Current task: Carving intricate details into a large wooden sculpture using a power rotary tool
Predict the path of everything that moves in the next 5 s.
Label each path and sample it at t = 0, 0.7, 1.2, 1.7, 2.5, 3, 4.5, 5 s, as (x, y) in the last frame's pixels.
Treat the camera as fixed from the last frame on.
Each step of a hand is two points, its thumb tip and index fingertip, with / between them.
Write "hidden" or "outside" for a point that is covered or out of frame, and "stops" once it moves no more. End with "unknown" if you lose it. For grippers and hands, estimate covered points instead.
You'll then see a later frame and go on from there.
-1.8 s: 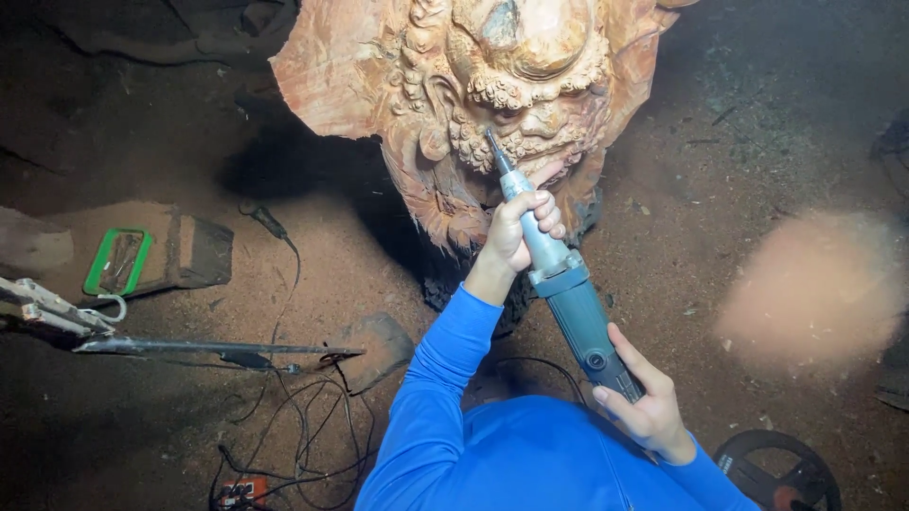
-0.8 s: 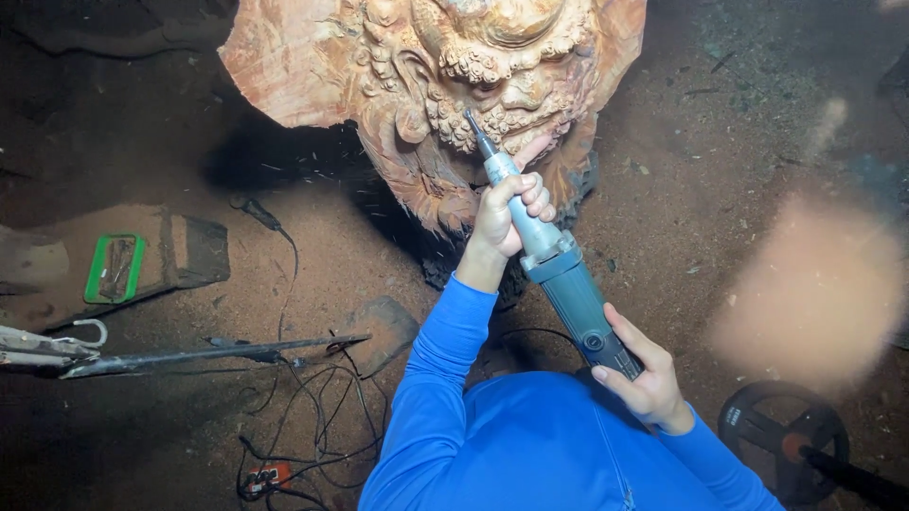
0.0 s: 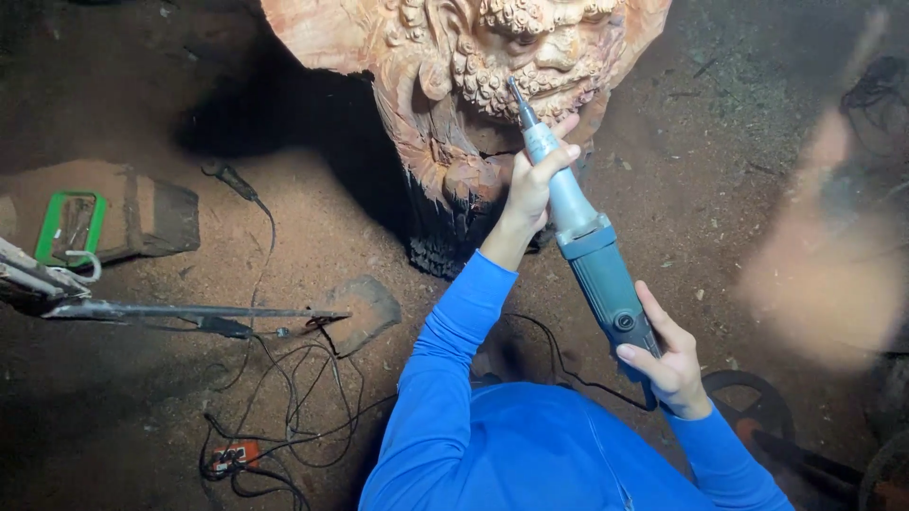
teal and silver rotary grinder: (587, 241) (581, 239) (553, 320) (576, 470) outside outside (551, 473) (519, 507)
left hand: (580, 148)/(575, 139) (583, 149)/(575, 148) (526, 253)/(530, 233) (507, 431)/(505, 414) outside outside (511, 441)/(507, 450) (475, 478)/(471, 485)
right hand: (624, 347)/(644, 284) (607, 343)/(631, 283) (643, 406)/(600, 362) (706, 496)/(652, 465) outside outside unknown

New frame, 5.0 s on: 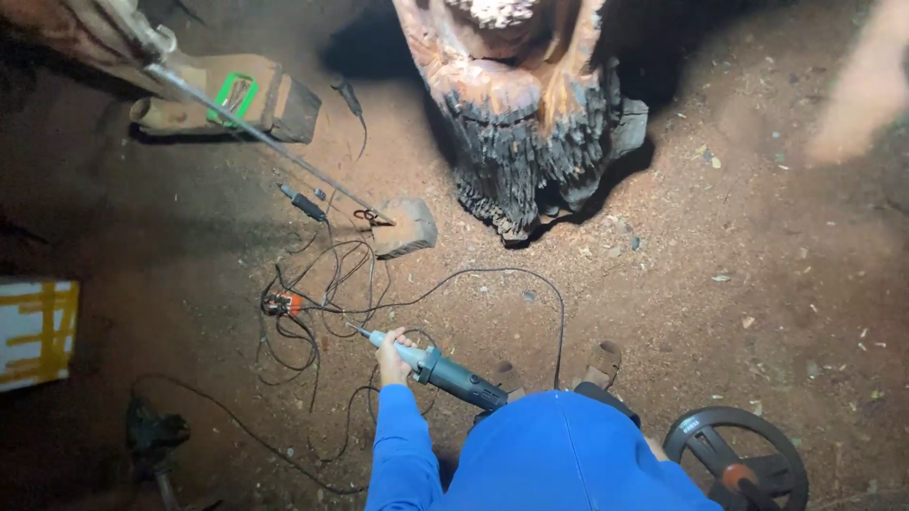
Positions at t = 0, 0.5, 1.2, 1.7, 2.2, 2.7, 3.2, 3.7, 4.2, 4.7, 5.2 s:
teal and silver rotary grinder: (430, 366) (411, 385) (407, 392) (422, 384) (519, 267) (629, 199) (650, 89) (651, 65) stops
left hand: (404, 326)/(400, 331) (380, 349)/(376, 355) (376, 362)/(379, 358) (389, 354)/(390, 351) (484, 224)/(484, 214) (616, 124)/(616, 122) outside outside outside stops

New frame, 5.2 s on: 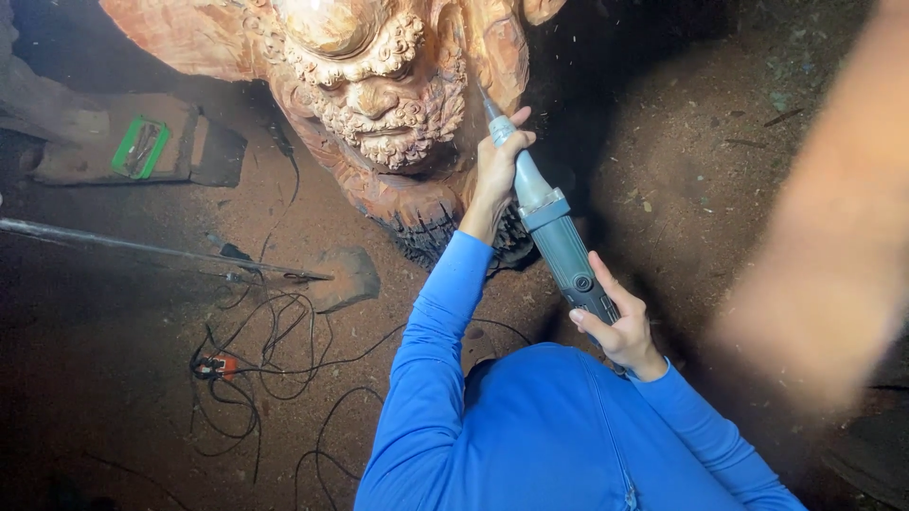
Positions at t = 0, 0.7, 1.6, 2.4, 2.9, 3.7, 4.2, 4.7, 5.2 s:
teal and silver rotary grinder: (545, 213) (548, 218) (555, 217) (546, 218) (546, 218) (548, 214) (552, 216) (534, 225) (524, 241)
left hand: (531, 135)/(532, 119) (537, 139)/(534, 120) (549, 138)/(536, 109) (537, 140)/(530, 111) (534, 141)/(536, 125) (526, 144)/(529, 137) (539, 137)/(535, 122) (534, 148)/(529, 136) (524, 171)/(523, 160)
right hand: (577, 313)/(593, 258) (577, 317)/(594, 262) (581, 319)/(601, 265) (570, 320)/(591, 264) (573, 316)/(591, 262) (584, 306)/(596, 251) (579, 309)/(596, 255) (549, 318)/(571, 269) (531, 329)/(556, 282)

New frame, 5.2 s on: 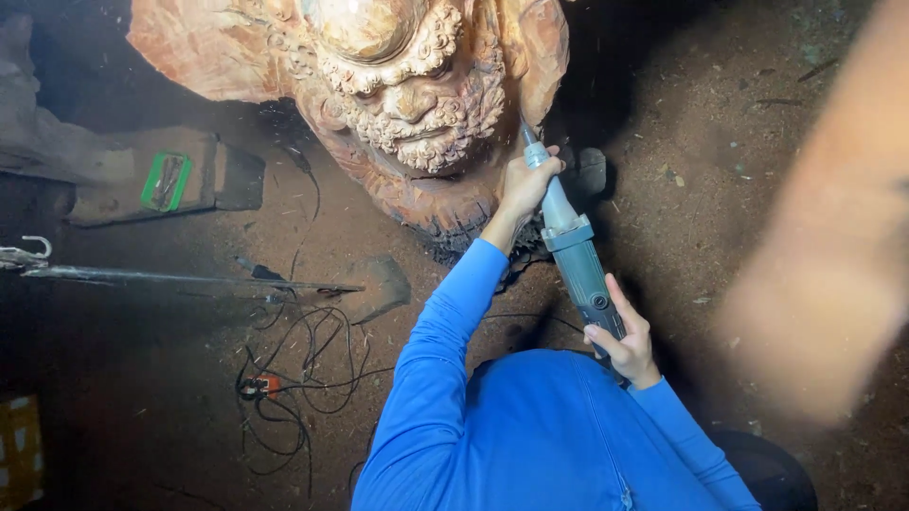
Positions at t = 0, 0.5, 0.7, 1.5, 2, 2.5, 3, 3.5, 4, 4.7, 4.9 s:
teal and silver rotary grinder: (570, 237) (557, 227) (560, 226) (564, 220) (632, 245) (650, 149) (652, 134) stops
left hand: (563, 165)/(558, 153) (552, 153)/(553, 140) (554, 152)/(553, 144) (552, 147)/(545, 154) (603, 165)/(599, 148) (561, 95)/(562, 96) (559, 87)/(550, 75) (568, 96)/(567, 96) (566, 90)/(563, 92) (566, 100)/(566, 99) (567, 98)/(566, 94)
right hand: (587, 328)/(607, 276) (575, 313)/(596, 268) (578, 313)/(597, 267) (591, 304)/(607, 256) (678, 326)/(685, 269) (773, 208)/(746, 142) (786, 188)/(752, 122) (796, 189)/(761, 126) (793, 185)/(757, 120) stops

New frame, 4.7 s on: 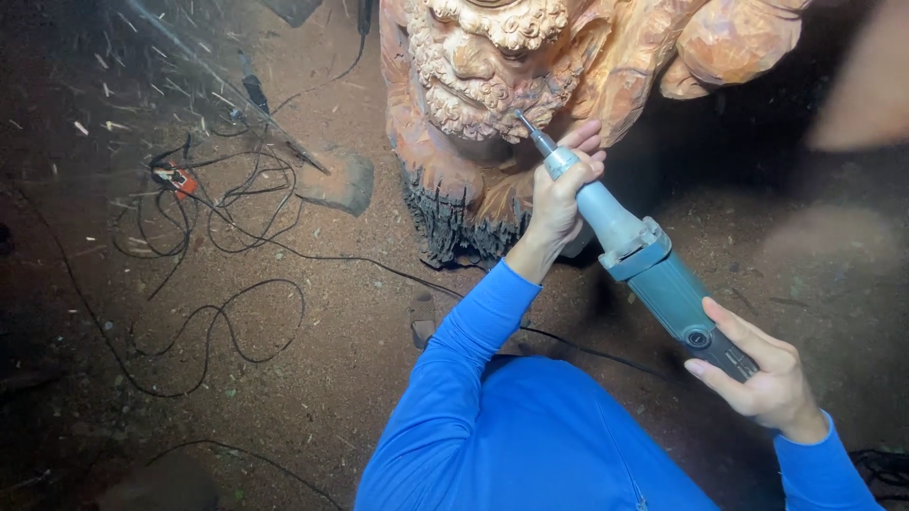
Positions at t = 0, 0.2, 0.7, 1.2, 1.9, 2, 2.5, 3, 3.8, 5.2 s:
left hand: (599, 166)/(599, 166) (601, 166)/(603, 162) (602, 159)/(602, 155) (598, 163)/(598, 165) (596, 160)/(598, 161) (596, 163)/(597, 162) (587, 165)/(586, 167) (594, 163)/(593, 161) (588, 165)/(587, 167) (618, 171)/(621, 172)
right hand: (695, 369)/(709, 305) (692, 369)/(708, 306) (684, 366)/(704, 303) (683, 367)/(701, 305) (684, 358)/(701, 296) (686, 358)/(702, 297) (689, 353)/(700, 294) (685, 357)/(701, 297) (685, 354)/(698, 295) (673, 372)/(699, 314)

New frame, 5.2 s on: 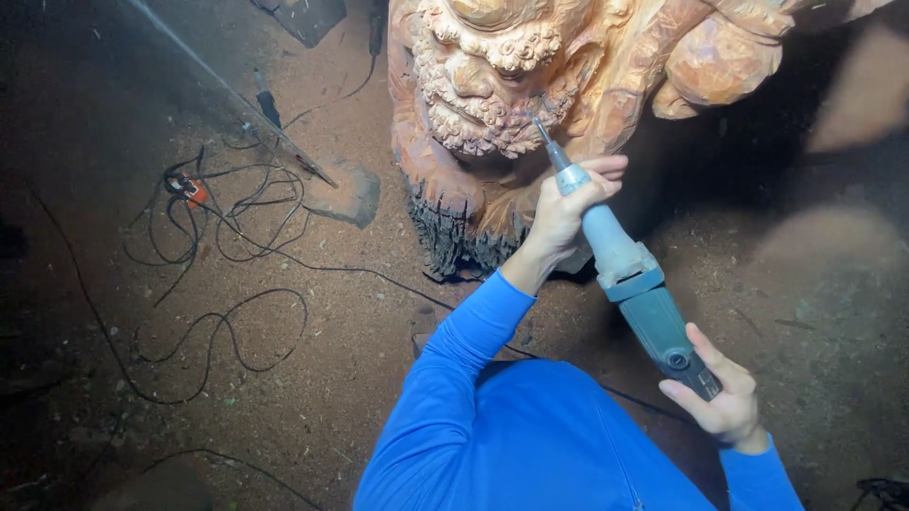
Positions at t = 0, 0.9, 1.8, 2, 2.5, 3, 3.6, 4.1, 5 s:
teal and silver rotary grinder: (632, 281) (628, 263) (631, 270) (632, 271) (624, 264) (625, 265) (630, 282) (627, 263) (635, 279)
left hand: (612, 186)/(614, 187) (599, 175)/(614, 162) (603, 184)/(595, 193) (606, 183)/(621, 157) (603, 175)/(620, 158) (606, 178)/(622, 153) (601, 193)/(593, 203) (590, 182)/(578, 193) (601, 195)/(600, 203)
right hand: (669, 386)/(695, 329) (676, 381)/(698, 318) (678, 381)/(698, 321) (674, 382)/(697, 322) (660, 375)/(685, 315) (662, 376)/(686, 316) (675, 386)/(693, 331) (683, 366)/(693, 311) (683, 384)/(696, 333)

